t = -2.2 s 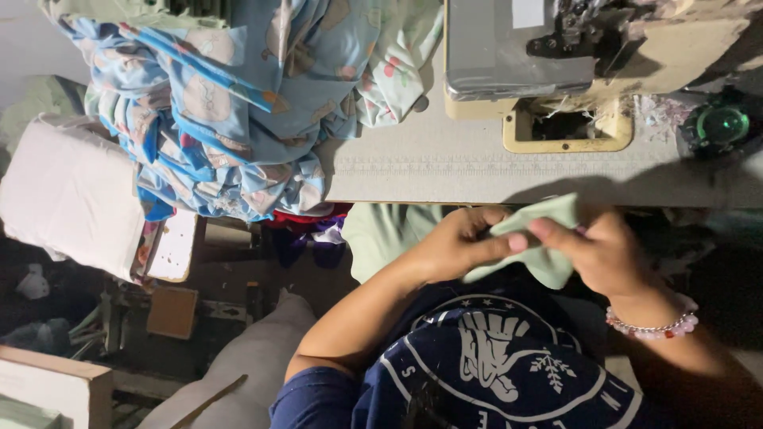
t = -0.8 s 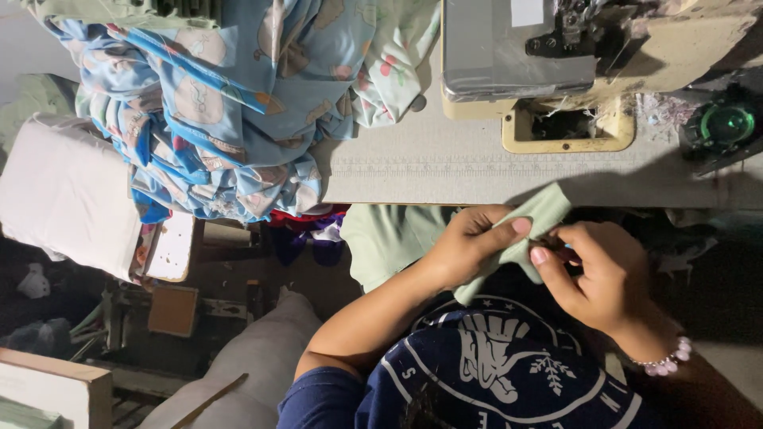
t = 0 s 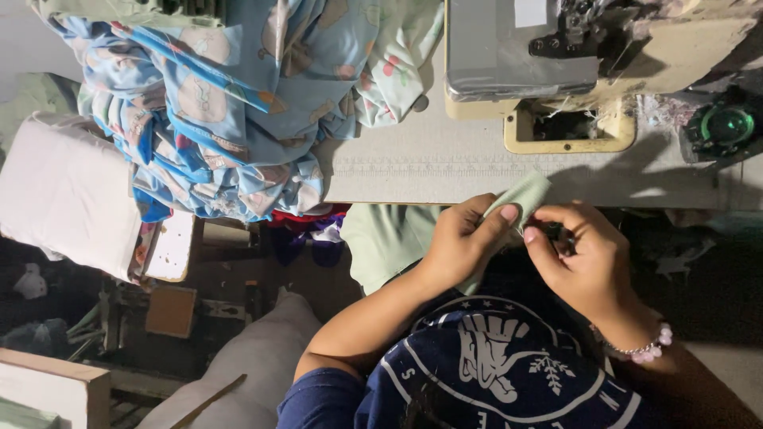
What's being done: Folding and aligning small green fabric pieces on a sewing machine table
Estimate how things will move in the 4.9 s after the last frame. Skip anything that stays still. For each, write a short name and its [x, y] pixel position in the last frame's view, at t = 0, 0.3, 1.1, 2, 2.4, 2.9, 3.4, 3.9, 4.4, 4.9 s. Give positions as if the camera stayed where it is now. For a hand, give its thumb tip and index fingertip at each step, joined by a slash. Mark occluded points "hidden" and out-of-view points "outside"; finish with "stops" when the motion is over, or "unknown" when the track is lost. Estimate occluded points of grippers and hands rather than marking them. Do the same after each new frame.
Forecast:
small light green fabric piece: [510, 220] [514, 218] [525, 227] [508, 216] [515, 234] [505, 216] [511, 240] [511, 239] [511, 226] [507, 220]
small thread snips: [558, 238] [578, 247] [614, 210] [544, 235] [550, 250] [542, 235] [577, 226] [612, 218] [640, 199] [536, 247]
left hand: [512, 210]/[497, 234] [511, 211]/[510, 235] [515, 225]/[509, 243] [512, 217]/[509, 237] [518, 220]/[508, 242] [509, 210]/[499, 230] [521, 222]/[514, 254] [520, 232]/[509, 250] [501, 224]/[491, 244] [508, 219]/[473, 239]
right hand: [533, 230]/[536, 219] [542, 243]/[541, 251] [563, 203]/[575, 195] [538, 240]/[548, 228] [531, 249]/[537, 243] [526, 230]/[526, 208] [540, 246]/[537, 245] [569, 209]/[583, 153] [595, 196]/[629, 163] [530, 252]/[540, 239]

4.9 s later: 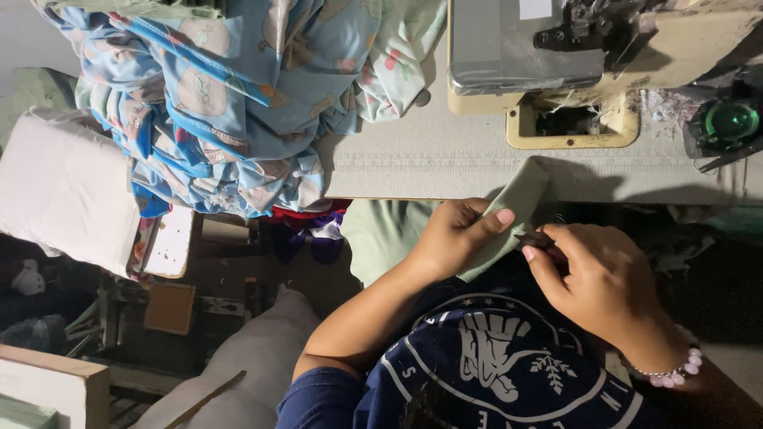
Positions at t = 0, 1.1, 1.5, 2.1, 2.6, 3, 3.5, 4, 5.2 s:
small light green fabric piece: [510, 214] [526, 210] [510, 227] [511, 228] [511, 229] [511, 230] [529, 236] [512, 218] [519, 251]
small thread snips: [539, 242] [557, 245] [563, 246] [545, 237] [545, 238] [544, 240] [563, 271] [572, 261] hidden
left hand: [511, 214]/[475, 234] [503, 196]/[493, 218] [514, 219]/[513, 228] [513, 221]/[520, 223] [514, 223]/[520, 225] [515, 222]/[520, 225] [529, 230]/[537, 223] [514, 215]/[513, 202] [524, 232]/[526, 198]
right hand: [533, 247]/[543, 234] [548, 299]/[569, 298] [531, 238]/[537, 228] [540, 245]/[546, 236] [539, 246]/[547, 242] [538, 247]/[546, 243] [535, 264]/[545, 257] [537, 249]/[540, 234] [586, 220]/[570, 222]

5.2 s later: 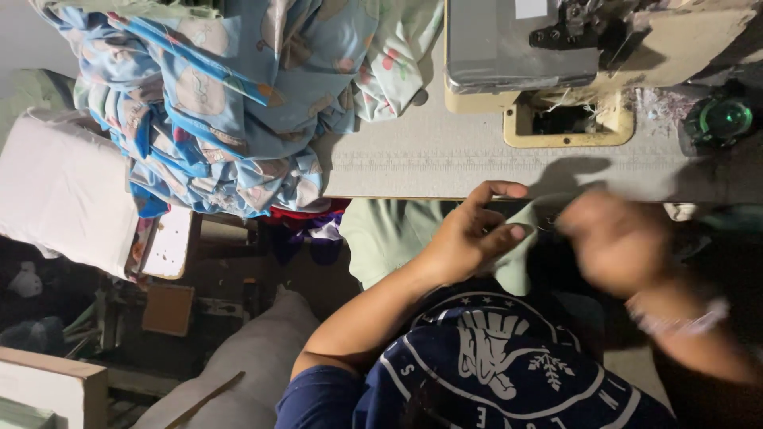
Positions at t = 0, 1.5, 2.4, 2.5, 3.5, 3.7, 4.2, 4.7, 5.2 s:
small light green fabric piece: [516, 248] [399, 233] [361, 242] stops
small thread snips: hidden [465, 243] [503, 255] [503, 256] [507, 255] [504, 258] [511, 262] [511, 263] [589, 232]
stack of light green fabric pieces: hidden hidden hidden hidden hidden hidden [381, 94] [369, 93] [372, 108]
left hand: [522, 229]/[524, 196] [370, 259]/[369, 252] [359, 53]/[347, 25] [361, 46]/[349, 14] [350, 3]/outside [336, 23]/outside [423, 199]/[372, 131] [475, 137]/[427, 103] [474, 251]/[464, 252]
right hand: [583, 217]/[567, 220] [457, 240]/[447, 236] [488, 259]/[484, 238] [491, 261]/[486, 241] [497, 261]/[488, 239] [493, 263]/[485, 242] [500, 272]/[498, 249] [496, 269]/[489, 246] [581, 251]/[539, 178]

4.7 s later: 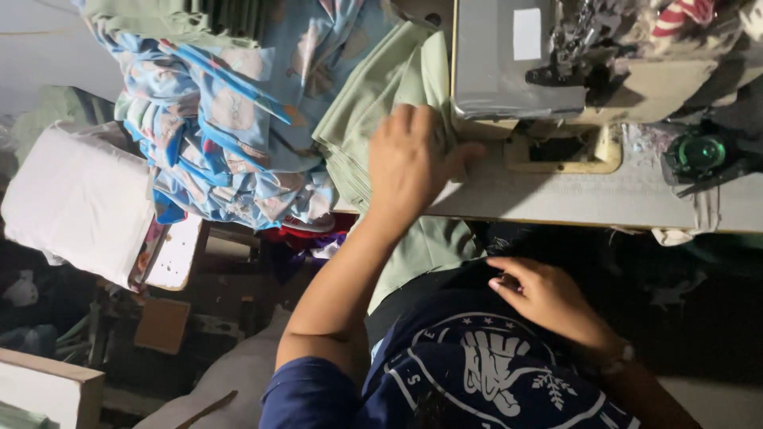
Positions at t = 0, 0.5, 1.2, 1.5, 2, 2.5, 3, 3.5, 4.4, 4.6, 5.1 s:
small thread snips: [509, 281] [580, 246] [586, 233] [587, 223] [525, 262] [521, 263] [520, 263] [528, 257] [541, 247] stops
small light green fabric piece: hidden [503, 264] [507, 243] [491, 228] [492, 235] [487, 242] [487, 244] [492, 250] [502, 230] stops
left hand: [476, 159]/[433, 128] [474, 258]/[465, 260] [486, 251]/[488, 237] [481, 225]/[481, 217] [493, 227]/[489, 208] [495, 231]/[489, 209] [495, 230]/[490, 209] [500, 237]/[499, 212] [499, 226]/[490, 242] [498, 227]/[492, 244] [505, 226]/[487, 248]
right hand: [495, 286]/[489, 264] [573, 262]/[534, 198] [550, 229]/[554, 224] [570, 233]/[583, 204] [514, 272]/[524, 258] [509, 272]/[523, 263] [509, 270]/[521, 262] [544, 259]/[545, 249] [530, 252]/[541, 246] stops

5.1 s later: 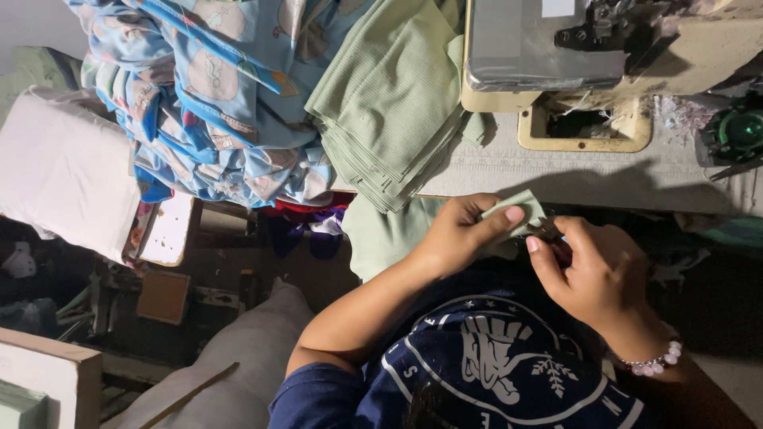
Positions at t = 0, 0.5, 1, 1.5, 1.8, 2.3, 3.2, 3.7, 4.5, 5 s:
small thread snips: [552, 237] [569, 274] [546, 245] [541, 242] stops
small light green fabric piece: [515, 219] [537, 242] [512, 223] [514, 224] [514, 224] [516, 223] [514, 225] [512, 225] [512, 241] [511, 230]
left hand: [519, 212]/[497, 235] [539, 230]/[537, 246] [518, 205]/[505, 227] [517, 211]/[496, 236] [517, 212]/[489, 238] [520, 210]/[489, 237] [518, 212]/[494, 240] [516, 213]/[490, 240] [522, 217]/[503, 242] [515, 213]/[487, 239]
right hand: [537, 240]/[553, 232] [543, 265]/[566, 259] [527, 250]/[545, 240] stops

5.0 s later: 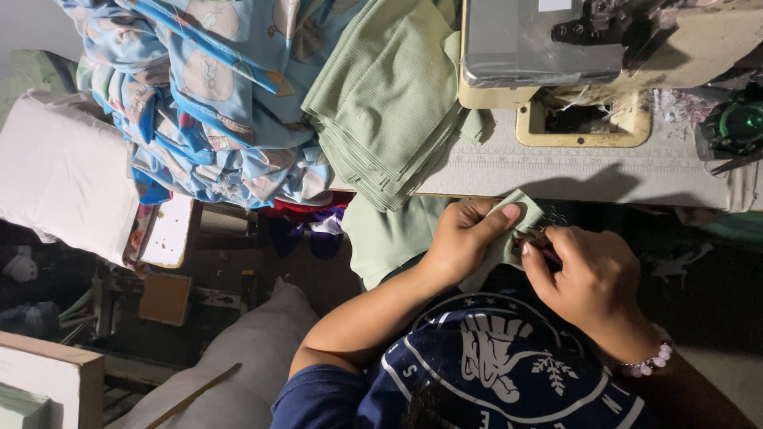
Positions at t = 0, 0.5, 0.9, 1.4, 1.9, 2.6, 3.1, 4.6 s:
small thread snips: [539, 242] [539, 242] [540, 246] [573, 279] [561, 241] hidden hidden [545, 239]
small light green fabric piece: [510, 226] [511, 226] [510, 238] [507, 217] [514, 214] [515, 243] [518, 241] [521, 214]
left hand: [514, 209]/[486, 237] [514, 210]/[491, 238] [520, 212]/[502, 240] [503, 200]/[500, 217] [520, 222]/[505, 226] [535, 219]/[506, 243] [533, 219]/[509, 245] [515, 219]/[493, 240]
right hand: [531, 243]/[548, 239] [534, 244]/[548, 239] [527, 245]/[546, 242] [546, 258]/[561, 278] [531, 232]/[533, 238] [545, 260]/[538, 260] [580, 238]/[575, 248] [537, 246]/[551, 234]

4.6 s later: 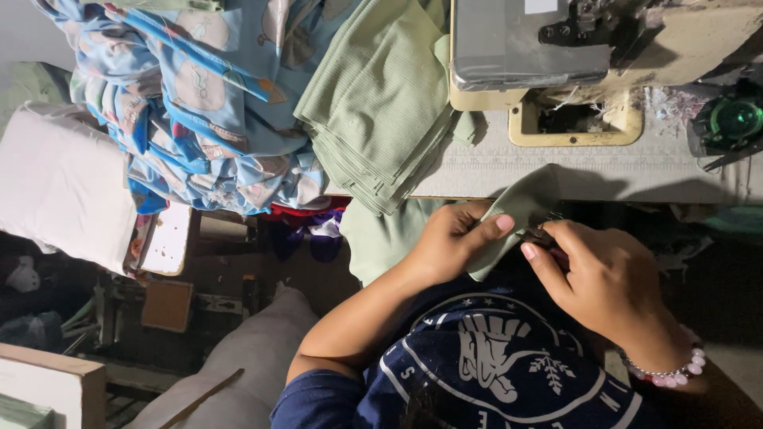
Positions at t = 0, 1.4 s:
small thread snips: [540, 240] [533, 323]
small light green fabric piece: [515, 214] [535, 205]
left hand: [509, 220]/[488, 241] [507, 192]/[496, 215]
right hand: [532, 247]/[546, 234] [525, 320]/[542, 312]

